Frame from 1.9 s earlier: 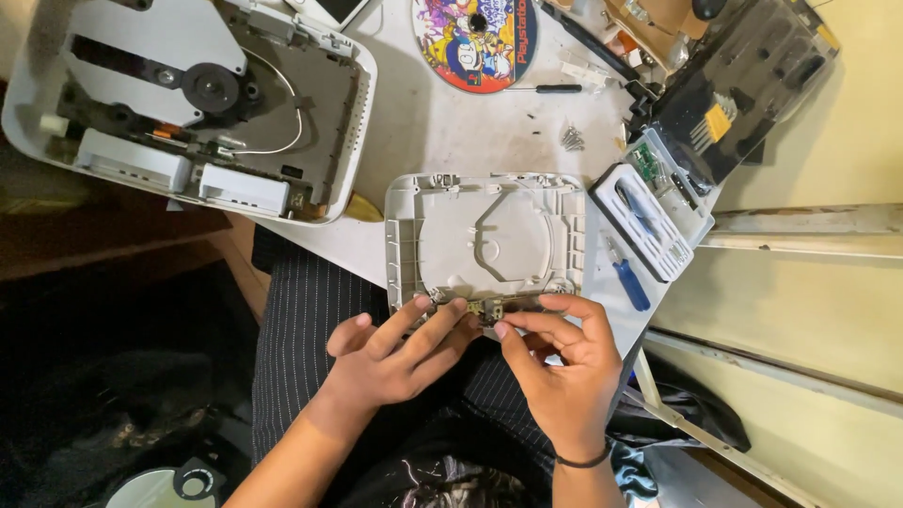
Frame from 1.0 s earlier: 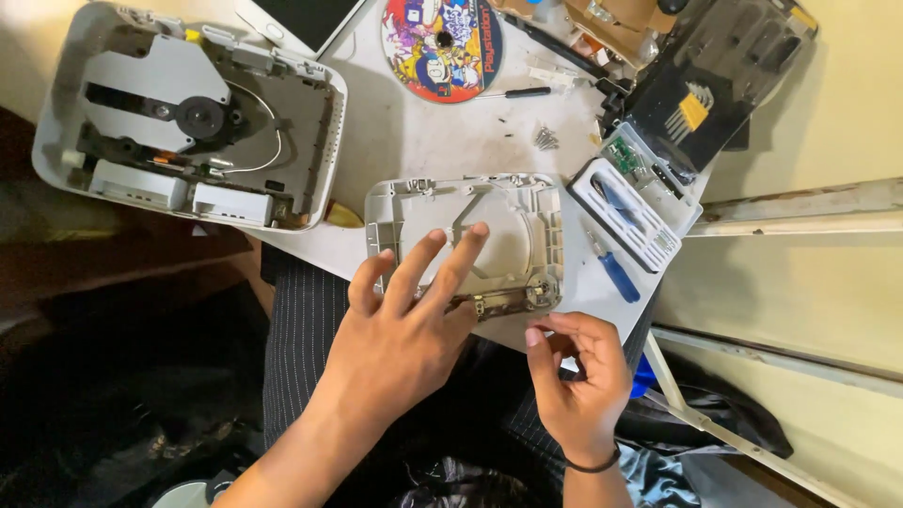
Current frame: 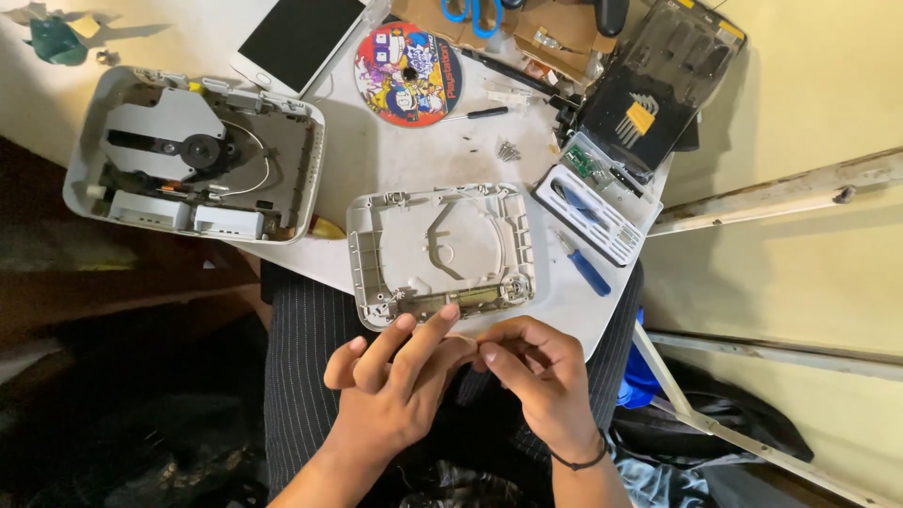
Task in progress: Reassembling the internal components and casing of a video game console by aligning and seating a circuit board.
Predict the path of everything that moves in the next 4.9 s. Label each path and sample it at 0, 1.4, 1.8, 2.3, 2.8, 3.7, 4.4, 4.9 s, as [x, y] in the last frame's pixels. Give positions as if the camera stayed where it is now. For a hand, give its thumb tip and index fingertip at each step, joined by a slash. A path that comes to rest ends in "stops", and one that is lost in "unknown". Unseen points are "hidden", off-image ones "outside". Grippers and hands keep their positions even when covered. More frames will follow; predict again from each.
grey plastic console top cover: [442, 255] [442, 255] [442, 255] [442, 259] [431, 263] stops
left hand: [475, 350]/[460, 341] [446, 361]/[458, 349] [480, 409]/[463, 372] [428, 323]/[428, 341] [429, 315]/[417, 344] [428, 329]/[418, 346] stops
right hand: [488, 351]/[482, 342] [472, 356]/[472, 363] [485, 354]/[488, 365] [475, 326]/[478, 325] [470, 321]/[471, 323] [470, 326]/[474, 326] [472, 321]/[475, 323] [463, 322]/[468, 321]

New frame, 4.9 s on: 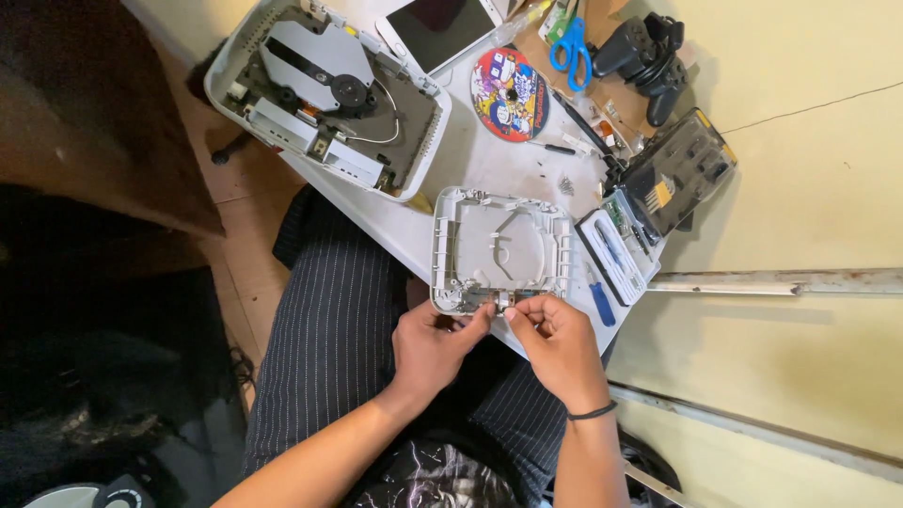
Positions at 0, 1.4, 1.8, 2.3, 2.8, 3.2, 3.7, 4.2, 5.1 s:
right hand: [511, 313]/[510, 314] [512, 313]/[508, 312] [512, 313]/[507, 313] [511, 312]/[507, 315] [508, 313]/[504, 314] [512, 315]/[505, 314] [505, 314]/[504, 313] [509, 316]/[505, 314] [538, 318]/[525, 315]

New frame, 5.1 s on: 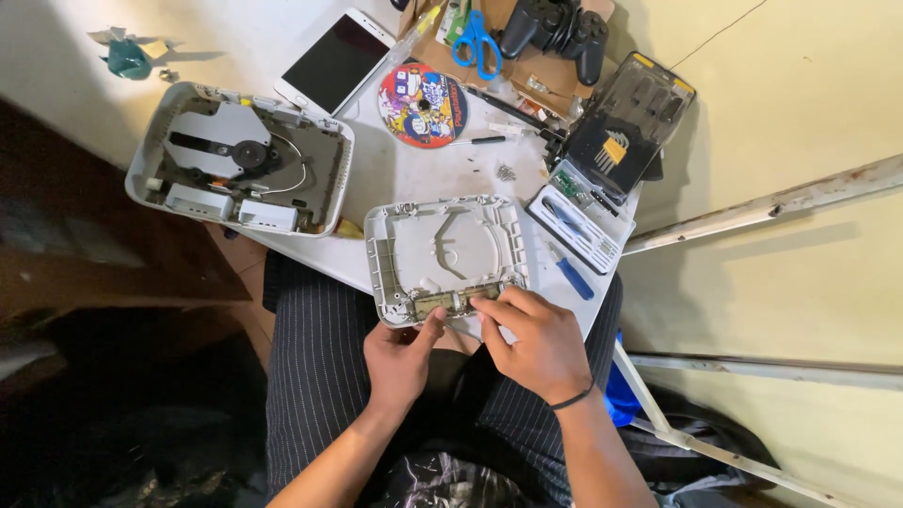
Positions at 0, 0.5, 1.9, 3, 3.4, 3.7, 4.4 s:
left hand: [448, 303]/[435, 325] [449, 306]/[438, 329] [494, 383]/[492, 373] [476, 383]/[470, 397] [484, 377]/[462, 376] [431, 331]/[417, 359] [375, 296]/[380, 307]
right hand: [485, 309]/[473, 309] [475, 300]/[477, 308] [494, 380]/[485, 379] [474, 380]/[468, 375] [484, 365]/[477, 364] [505, 332]/[500, 330] [506, 320]/[504, 316]

